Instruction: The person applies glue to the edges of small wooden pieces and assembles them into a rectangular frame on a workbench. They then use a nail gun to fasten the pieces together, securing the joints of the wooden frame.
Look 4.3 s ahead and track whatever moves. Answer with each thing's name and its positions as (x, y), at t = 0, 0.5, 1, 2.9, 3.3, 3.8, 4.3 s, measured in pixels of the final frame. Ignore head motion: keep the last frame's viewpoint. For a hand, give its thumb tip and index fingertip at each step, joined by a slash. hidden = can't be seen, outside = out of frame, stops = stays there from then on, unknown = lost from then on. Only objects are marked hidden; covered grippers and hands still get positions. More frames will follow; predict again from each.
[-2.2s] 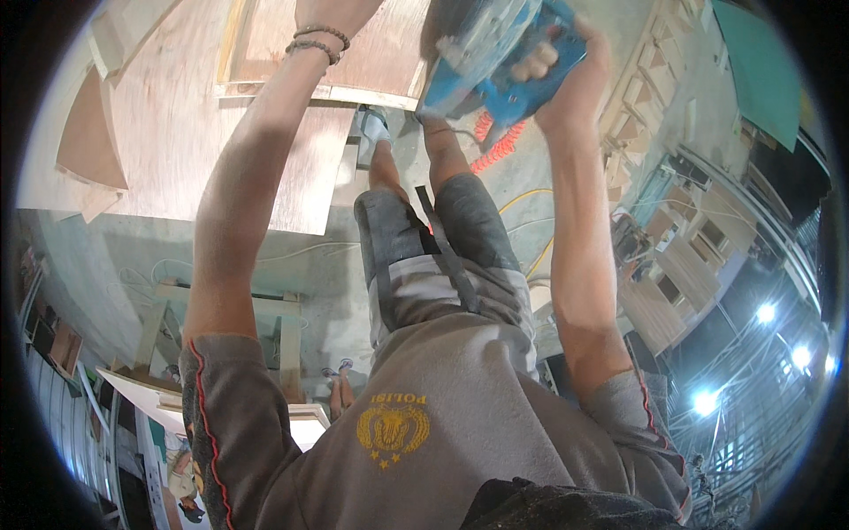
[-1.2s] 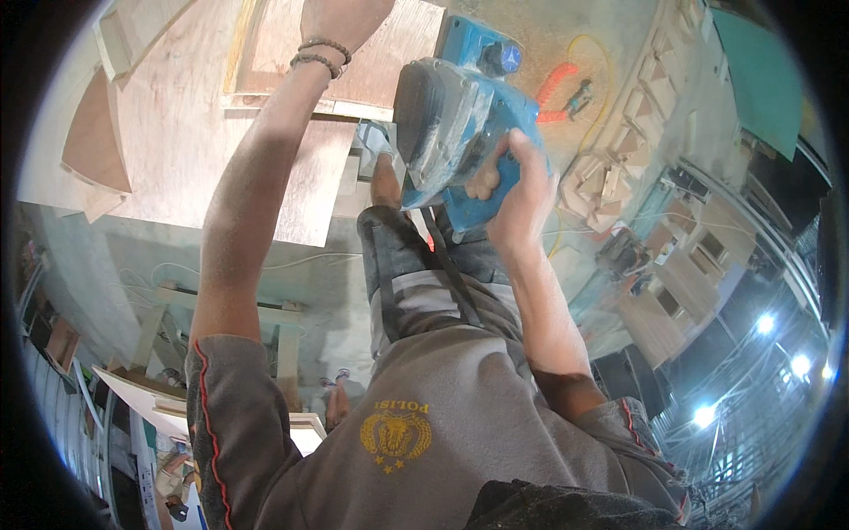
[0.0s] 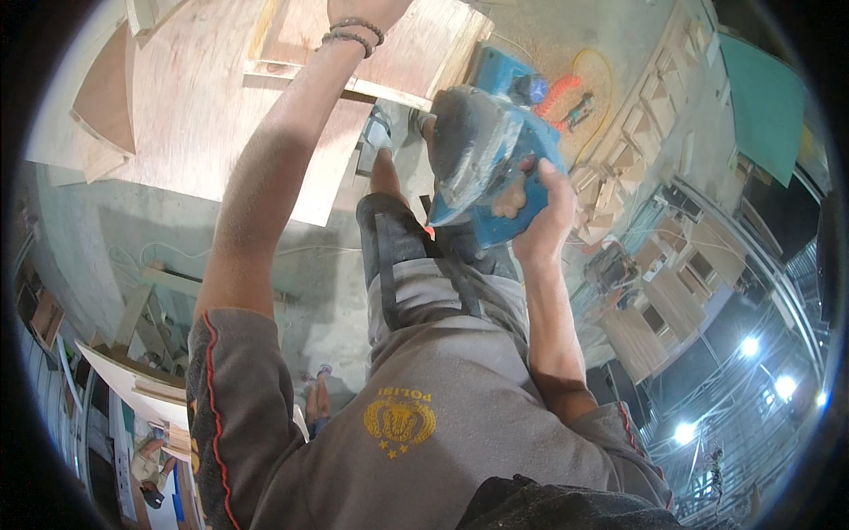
blue electric hand planer: (491, 148) (464, 122) (483, 69) (469, 138) (486, 80) (586, 76) (600, 193)
right hand: (546, 165)/(523, 168) (504, 140)/(489, 160) (548, 44)/(526, 63) (516, 155)/(499, 170) (549, 76)/(529, 93) (646, 75)/(619, 76) (631, 191)/(620, 195)

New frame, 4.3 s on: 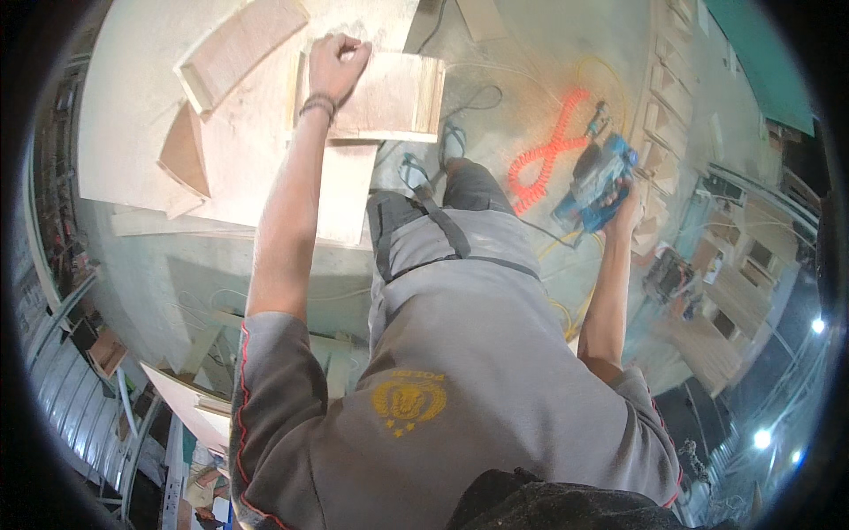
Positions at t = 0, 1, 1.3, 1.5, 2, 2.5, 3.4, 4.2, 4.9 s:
blue electric hand planer: (600, 185) (568, 161) (567, 151) (568, 152) (561, 155) hidden hidden hidden (524, 232)
curved plywood panel with edge battens: (371, 95) (363, 98) (360, 98) (354, 98) (256, 88) (255, 153) (247, 143) stops
curved plywood panel with L-shaped rim: (239, 50) (239, 50) (239, 50) (239, 50) (239, 50) (239, 50) (260, 69) (360, 27) (385, 31)
left hand: (366, 51)/(353, 50) (347, 127)/(318, 144) (343, 130)/(317, 142) (331, 130)/(318, 141) (247, 128)/(243, 141) (244, 186)/(221, 209) (225, 87)/(214, 97) (278, 53)/(274, 59) (301, 34)/(292, 25)
right hand: (628, 176)/(619, 182) (573, 155)/(572, 162) (574, 147)/(571, 154) (575, 149)/(571, 157) (557, 157)/(554, 166) (539, 170)/(536, 178) (424, 130)/(429, 137) (437, 94)/(440, 100) (521, 246)/(517, 246)

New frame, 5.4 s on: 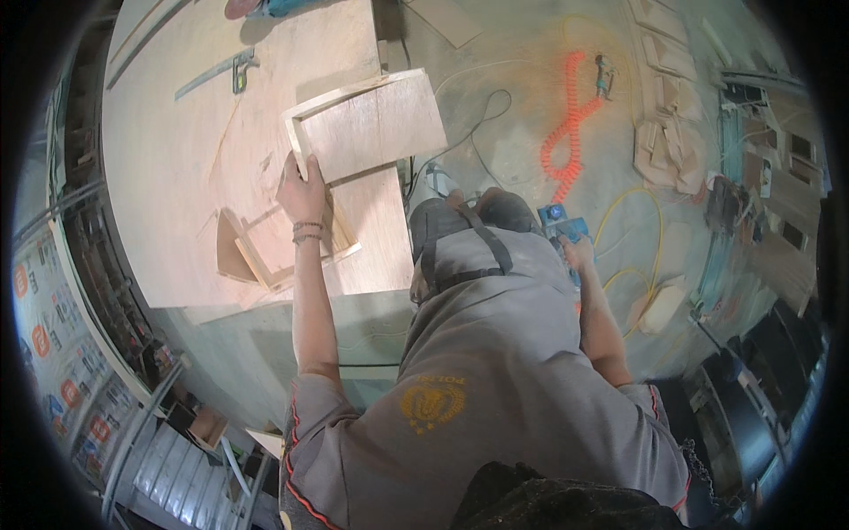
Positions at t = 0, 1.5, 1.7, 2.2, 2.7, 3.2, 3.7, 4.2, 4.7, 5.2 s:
blue electric hand planer: (564, 232) (451, 145) (445, 116) (455, 131) (448, 141) (450, 82) (450, 166) (437, 85) (452, 152) (439, 132)
curved plywood panel with L-shaped rim: (367, 126) (367, 113) (363, 116) (364, 114) (365, 116) (369, 113) (371, 110) (358, 119) (370, 109) (364, 118)
left hand: (310, 157)/(292, 153) (350, 64)/(346, 74) (354, 65)/(350, 73) (351, 65)/(349, 72) (354, 66)/(352, 72) (363, 60)/(359, 66) (358, 63)/(355, 67) (359, 65)/(356, 72) (359, 64)/(355, 69) (352, 65)/(351, 73)
right hand: (558, 237)/(572, 233) (475, 139)/(472, 157) (468, 91)/(466, 113) (476, 115)/(475, 129) (476, 128)/(477, 146) (488, 49)/(480, 64) (484, 160)/(484, 177) (471, 49)/(468, 66) (486, 139)/(478, 149) (465, 114)/(465, 132)

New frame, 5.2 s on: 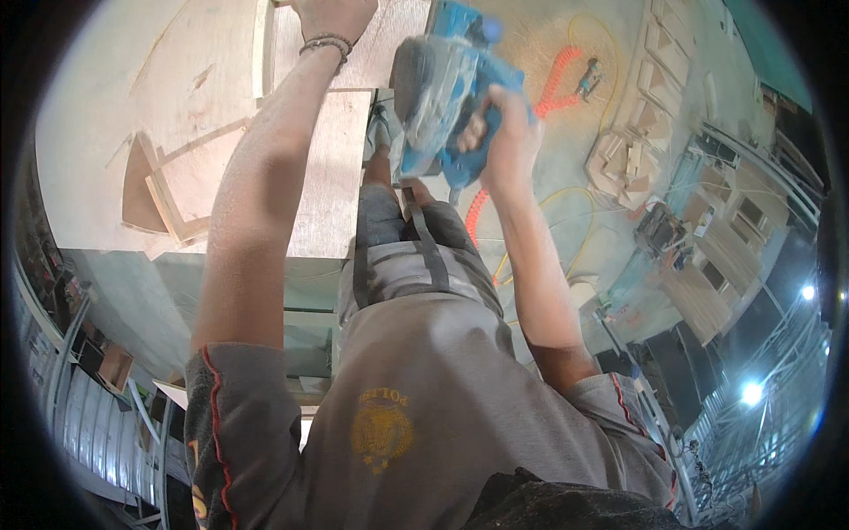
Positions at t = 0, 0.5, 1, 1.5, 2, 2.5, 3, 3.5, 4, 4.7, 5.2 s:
blue electric hand planer: (454, 95) (481, 45) (442, 146) (457, 55) (453, 111) (449, 102) (464, 30) (432, 141) (448, 57) (429, 135) (445, 79)
right hand: (497, 88)/(485, 108) outside/(522, 15) (462, 164)/(455, 180) (509, 19)/(496, 33) (486, 113)/(478, 124) (482, 106)/(473, 122) outside (462, 158)/(455, 172) (486, 27)/(472, 49) (460, 143)/(451, 157) (483, 79)/(474, 99)

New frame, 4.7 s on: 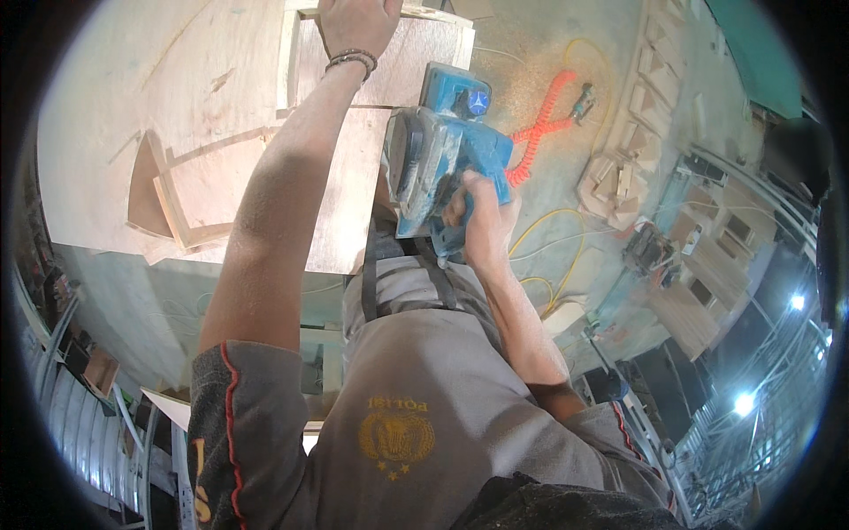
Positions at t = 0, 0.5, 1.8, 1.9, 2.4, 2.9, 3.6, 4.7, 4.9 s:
blue electric hand planer: (444, 156) (462, 104) (465, 108) (466, 102) (471, 63) (466, 138) (463, 104) (470, 130) (462, 152)
right hand: (474, 166)/(464, 178) (497, 106)/(488, 124) (496, 113)/(487, 129) (499, 100)/(490, 119) (513, 26)/(499, 42) (501, 143)/(491, 154) (496, 102)/(485, 124) (510, 128)/(496, 134) (494, 169)/(484, 177)

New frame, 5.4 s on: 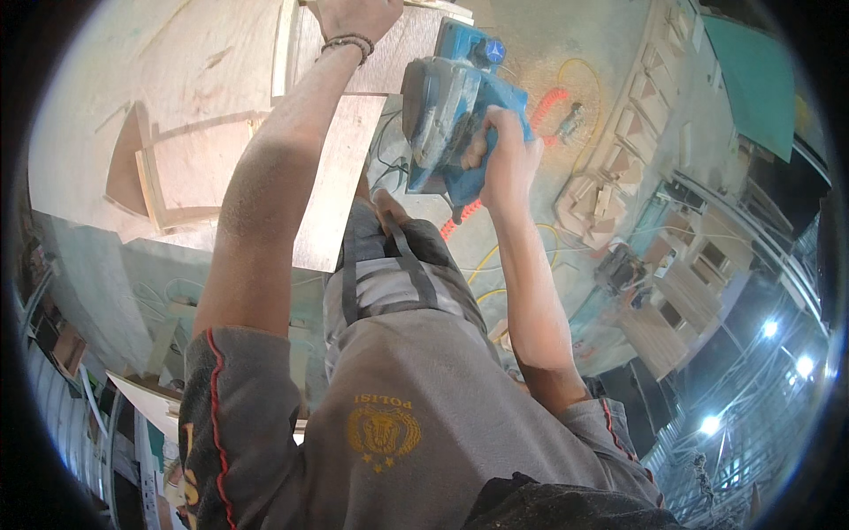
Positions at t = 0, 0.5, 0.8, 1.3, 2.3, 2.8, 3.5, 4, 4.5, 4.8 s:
blue electric hand planer: (460, 113) (468, 74) (474, 48) (475, 145) (467, 102) (468, 68) (441, 167) (452, 122) (465, 71) (466, 145)
curved plywood panel with L-shaped rim: (371, 49) (369, 49) (369, 47) (373, 52) (362, 55) (361, 54) (377, 64) stops
left hand: outside outside outside outside outside outside outside/(387, 7) stops
right hand: (494, 111)/(483, 129) (513, 50)/(501, 71) (530, 9)/(515, 24) (517, 149)/(502, 157) (499, 87)/(490, 106) (523, 17)/(506, 32) (460, 190)/(452, 202) (481, 121)/(470, 140) (517, 33)/(501, 45) (497, 144)/(486, 152)

